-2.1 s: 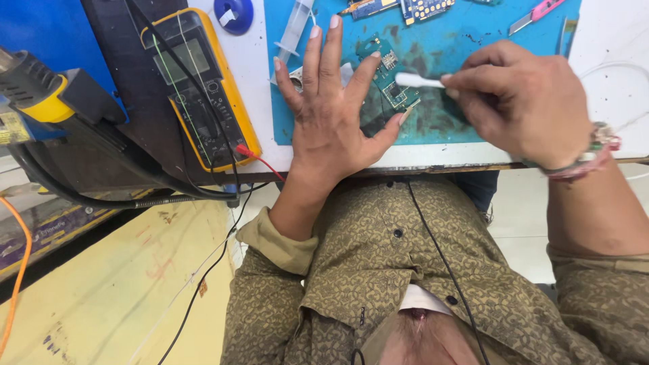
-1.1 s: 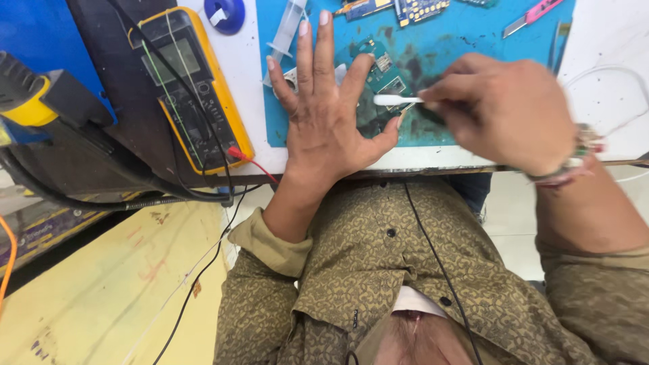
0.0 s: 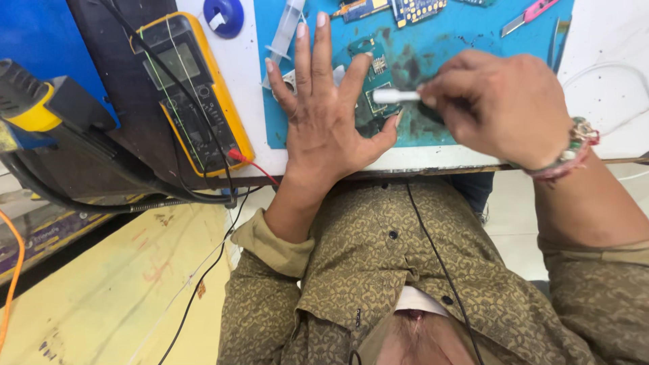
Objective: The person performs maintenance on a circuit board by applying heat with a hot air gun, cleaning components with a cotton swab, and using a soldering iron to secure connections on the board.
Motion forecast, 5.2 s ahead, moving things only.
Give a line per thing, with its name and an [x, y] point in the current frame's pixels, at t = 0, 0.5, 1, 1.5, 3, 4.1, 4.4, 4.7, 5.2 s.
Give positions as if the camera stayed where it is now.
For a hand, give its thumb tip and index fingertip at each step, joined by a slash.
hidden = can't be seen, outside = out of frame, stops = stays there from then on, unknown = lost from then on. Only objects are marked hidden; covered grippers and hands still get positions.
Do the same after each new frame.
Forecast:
white and pink toothbrush: [444, 96] [464, 74] [435, 95] [453, 83] [432, 97] [487, 85] [474, 80] [462, 85] [467, 87]
green circuit board: [376, 79] [374, 80] [375, 77] [376, 77] [377, 80] [384, 68] [391, 75] [391, 76] [393, 80]
left hand: [396, 117]/[367, 60] [397, 117]/[369, 59] [394, 115]/[376, 66] [393, 116]/[374, 68] [392, 118]/[373, 68] [376, 104]/[370, 57] [383, 103]/[372, 66] stops
right hand: [437, 101]/[435, 93] [459, 74]/[455, 70] [417, 102]/[431, 93] [423, 96]/[438, 83] [403, 103]/[424, 90] [465, 77]/[483, 81] [445, 77]/[468, 82] [434, 77]/[465, 78] [437, 78]/[468, 83]

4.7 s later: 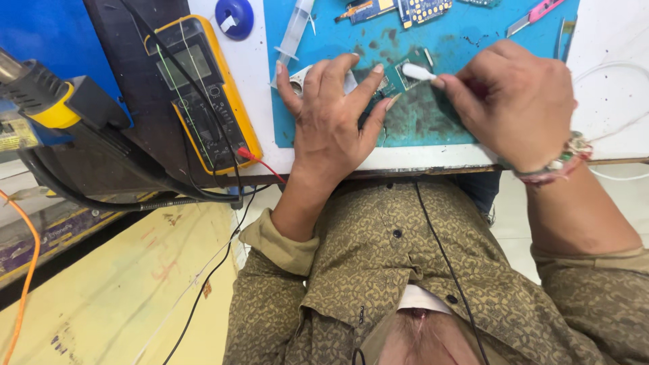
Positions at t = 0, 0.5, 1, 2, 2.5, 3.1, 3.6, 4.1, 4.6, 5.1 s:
white and pink toothbrush: [467, 87] [472, 89] [475, 102] [458, 93] [458, 97] [456, 92] [470, 96] [468, 100] [472, 90] [492, 98]
left hand: [389, 104]/[377, 72] [391, 105]/[378, 72] [393, 117]/[375, 84] [393, 114]/[376, 81] [392, 115]/[376, 83] [391, 113]/[374, 81] [392, 114]/[376, 80] [392, 115]/[375, 82] [389, 116]/[371, 83] [386, 117]/[372, 85]
right hand: [439, 79]/[470, 80] [442, 80]/[473, 85] [447, 93]/[475, 96] [425, 88]/[458, 93] [425, 94]/[459, 91] [431, 86]/[465, 89] [444, 88]/[478, 88] [437, 89]/[470, 89] [436, 82]/[466, 85] [465, 95]/[497, 94]

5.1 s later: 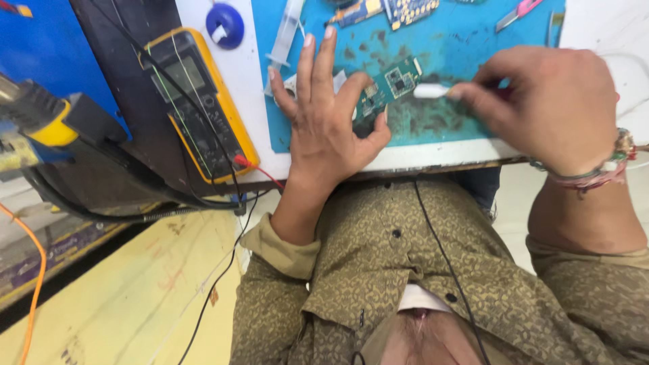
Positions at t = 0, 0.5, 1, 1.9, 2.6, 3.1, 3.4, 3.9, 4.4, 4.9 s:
pink utility knife: [529, 6] [526, 10] [525, 42] [524, 115] [484, 118] [478, 118] stops
left hand: [381, 116]/[365, 85] [389, 112]/[366, 86] [394, 113]/[371, 86] [391, 112]/[365, 100] [392, 123]/[387, 105] stops
right hand: [458, 92]/[491, 89] [547, 46]/[557, 43] [605, 15]/[598, 7] [481, 85]/[477, 77] [437, 93]/[442, 89] [432, 93]/[437, 90] stops

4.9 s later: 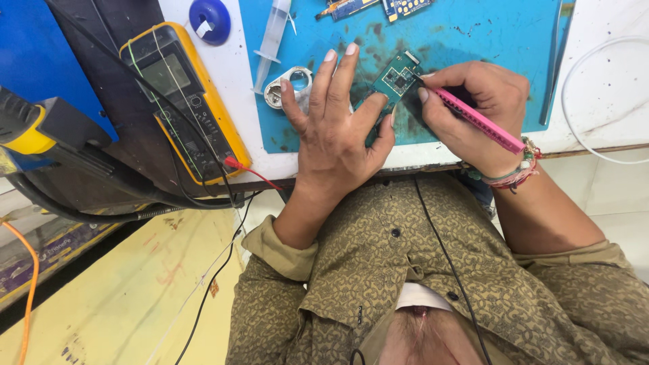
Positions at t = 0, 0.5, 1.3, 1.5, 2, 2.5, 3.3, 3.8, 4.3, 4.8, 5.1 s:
left hand: [386, 117]/[382, 100] [385, 118]/[381, 99] [385, 118]/[382, 99] [386, 117]/[382, 100] [385, 117]/[382, 100] [387, 117]/[381, 99] [387, 117]/[381, 101] [386, 118]/[379, 70] [372, 108]/[382, 75] [382, 122]/[383, 102] [383, 122]/[385, 104]
right hand: [427, 91]/[434, 86] [429, 91]/[435, 87] [429, 92]/[434, 88] [428, 93]/[434, 89] [424, 96]/[430, 90] [424, 98]/[429, 93] [423, 95]/[429, 91] [431, 86]/[439, 81] [430, 92]/[438, 87] [422, 107]/[429, 103] [422, 110]/[429, 107]

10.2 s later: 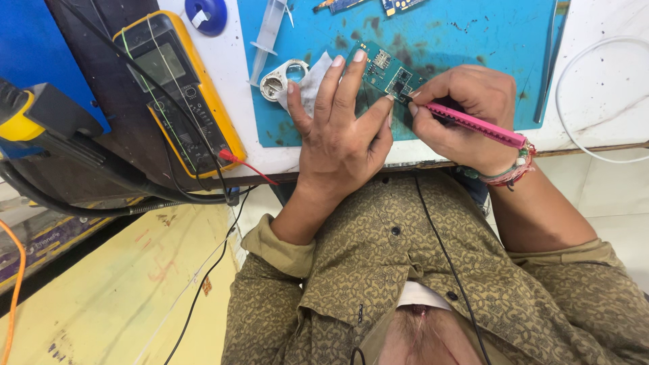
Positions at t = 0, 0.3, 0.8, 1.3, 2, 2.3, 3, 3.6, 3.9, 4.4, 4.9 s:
green circuit board: [388, 74] [388, 74] [389, 75] [389, 86] [389, 86] [389, 86] [396, 81] [382, 86] stops
pink utility knife: [472, 123] [472, 123] [506, 120] [483, 42] stops
black soldering iron: hidden hidden hidden hidden hidden hidden [596, 72] [553, 118] [483, 154] [472, 163] [468, 162]
right hand: [415, 105]/[426, 102] [416, 106]/[424, 103] [447, 91]/[452, 102] [479, 85]/[503, 68] [433, 130]/[446, 130] [435, 131]/[446, 129] [588, 89]/[582, 52] [536, 91]/[540, 79] [455, 126]/[472, 116] [437, 132]/[455, 127] [435, 131]/[452, 126]

